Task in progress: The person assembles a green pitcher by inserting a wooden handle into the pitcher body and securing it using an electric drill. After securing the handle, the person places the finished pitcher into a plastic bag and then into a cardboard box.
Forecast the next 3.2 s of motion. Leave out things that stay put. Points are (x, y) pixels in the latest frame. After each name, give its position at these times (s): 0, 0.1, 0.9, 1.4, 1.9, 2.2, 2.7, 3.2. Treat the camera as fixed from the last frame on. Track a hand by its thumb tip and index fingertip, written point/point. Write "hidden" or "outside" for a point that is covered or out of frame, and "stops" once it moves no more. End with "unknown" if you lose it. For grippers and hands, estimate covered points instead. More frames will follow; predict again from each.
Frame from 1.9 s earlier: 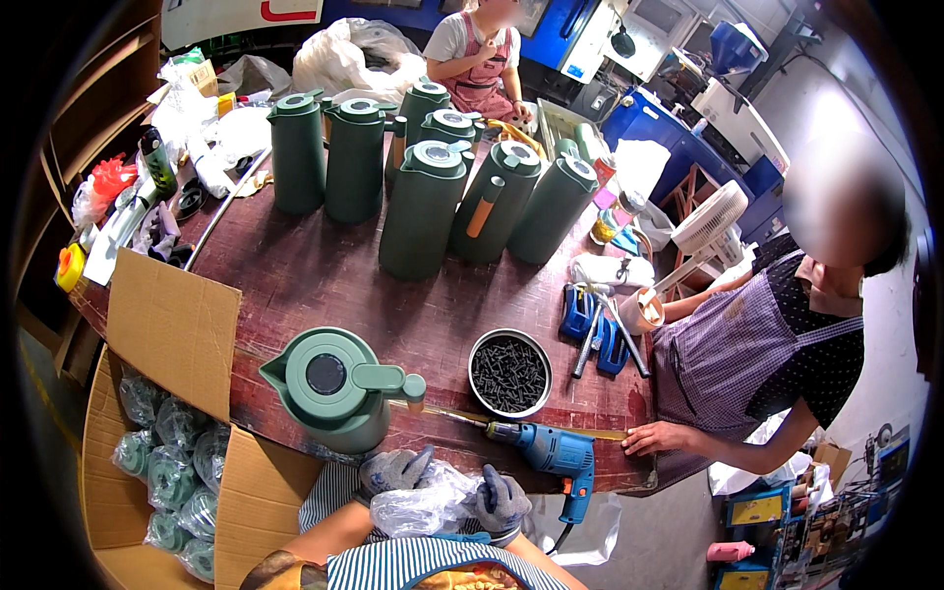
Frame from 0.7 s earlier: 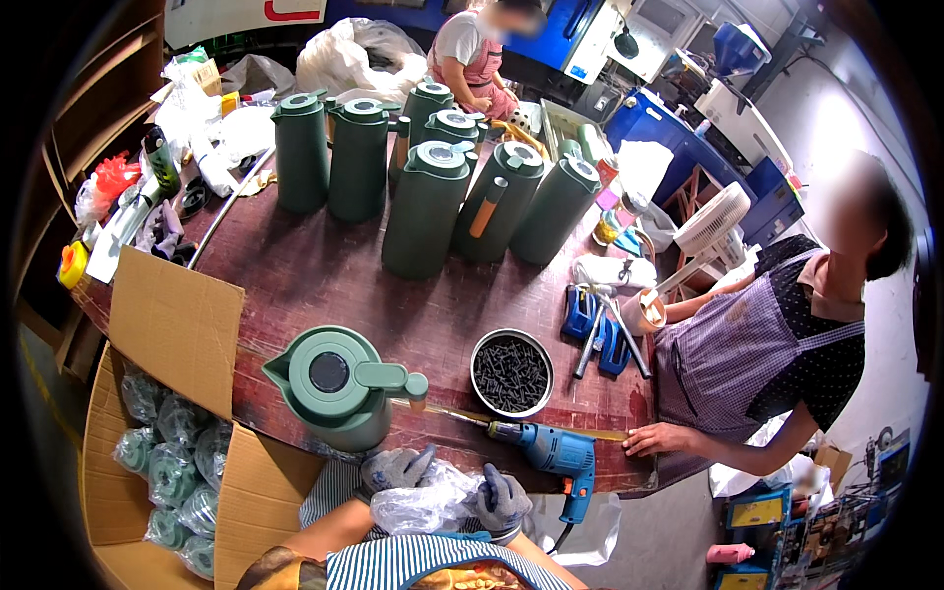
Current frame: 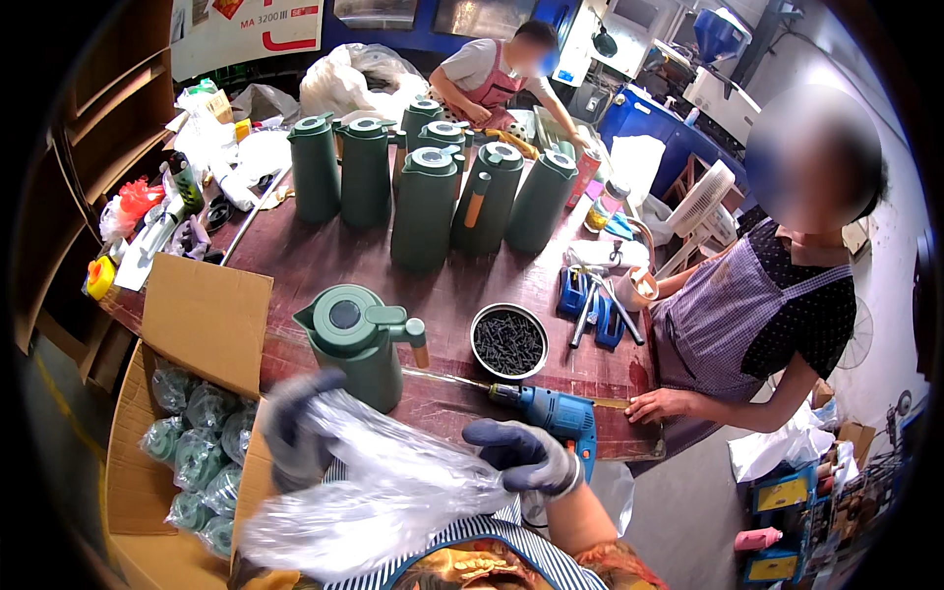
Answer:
clear plastic bag: (369, 494) (337, 481) (358, 314) (364, 336) (359, 350) stops
left hand: (317, 412)/(318, 375) (265, 355)/(277, 319) (321, 349)/(317, 331) (269, 344)/(268, 312) (305, 375)/(319, 365) (308, 383)/(311, 375) stops
right hand: (503, 479)/(474, 427) (514, 486)/(471, 418) (424, 361)/(425, 347) (438, 400)/(472, 360) (380, 415)/(431, 365) (376, 418)/(419, 373) stops

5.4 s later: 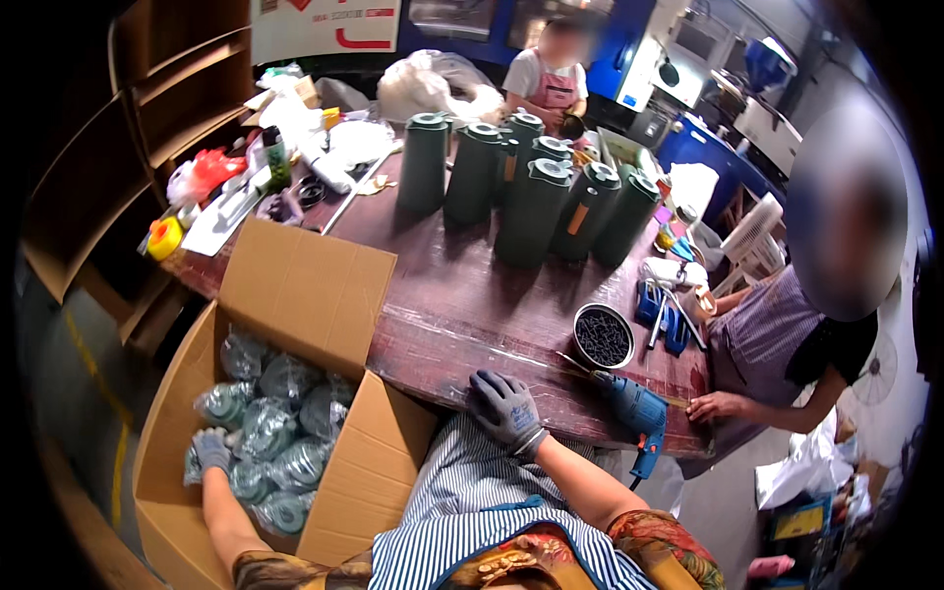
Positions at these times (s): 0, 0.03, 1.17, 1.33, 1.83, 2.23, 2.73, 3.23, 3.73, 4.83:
green pitcher with wooden handle: (422, 165) (422, 165) (422, 165) (422, 165) (422, 165) (421, 177) (474, 289) (533, 452) (516, 457) (520, 452)
blue electric drill: (637, 407) (637, 407) (637, 407) (637, 407) (637, 407) (637, 407) (637, 407) (637, 407) (637, 407) (626, 429)
left hand: (234, 437)/(231, 434) (241, 436)/(240, 433) (555, 406)/(562, 389) (543, 394)/(549, 379) (464, 136)/(458, 110) (407, 151)/(404, 121) (410, 271)/(385, 212) (490, 438)/(471, 381) (497, 436)/(507, 410) (506, 418)/(512, 399)
right hand: (483, 409)/(484, 376) (484, 411)/(485, 379) (517, 430)/(516, 412) (521, 427)/(520, 413) (522, 433)/(519, 409) (511, 434)/(508, 413) (536, 421)/(545, 378) (573, 478)/(611, 447) (591, 476)/(605, 444) (647, 458)/(636, 452)

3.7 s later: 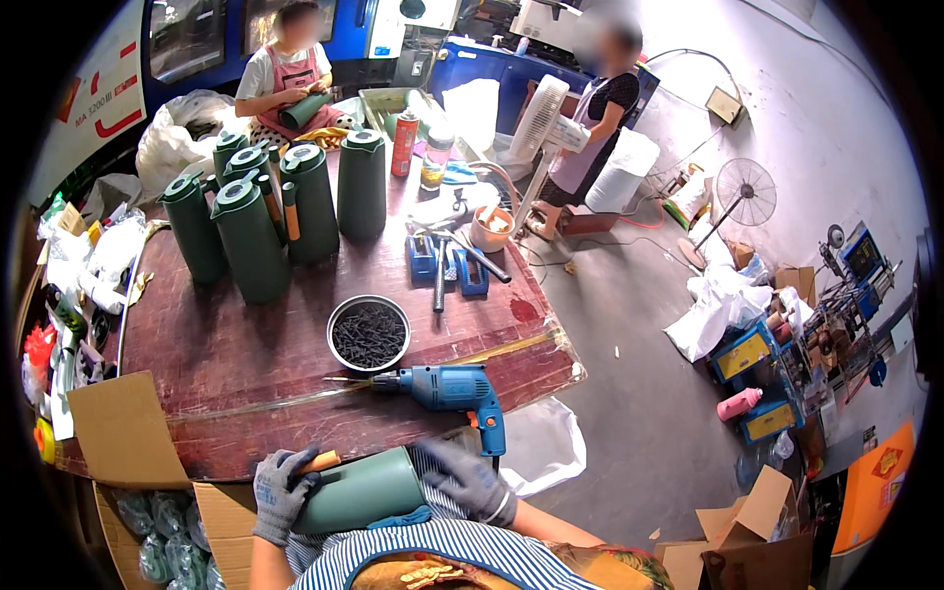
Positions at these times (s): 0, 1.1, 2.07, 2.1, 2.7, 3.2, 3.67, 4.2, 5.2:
blue electric drill: (453, 389) (454, 401) (460, 417) (460, 416) (459, 412) (460, 413) (459, 413) (461, 413) (496, 408)
small black screw: hidden hidden hidden hidden hidden (325, 396) (327, 393) (326, 395) (368, 441)
left hand: (318, 485)/(311, 456) (312, 467)/(307, 446) (355, 334)/(343, 320) (354, 333)/(343, 321) (341, 317)/(340, 309) (319, 392)/(325, 397) (319, 389)/(324, 393) (320, 389)/(325, 395) (326, 460)/(326, 429)
right hand: (427, 481)/(425, 439) (489, 423)/(479, 418) (500, 441)/(488, 435) (500, 441)/(486, 435) (503, 426)/(485, 430) (506, 428)/(484, 438) (507, 429)/(484, 437) (508, 430)/(485, 439) (540, 395)/(522, 424)

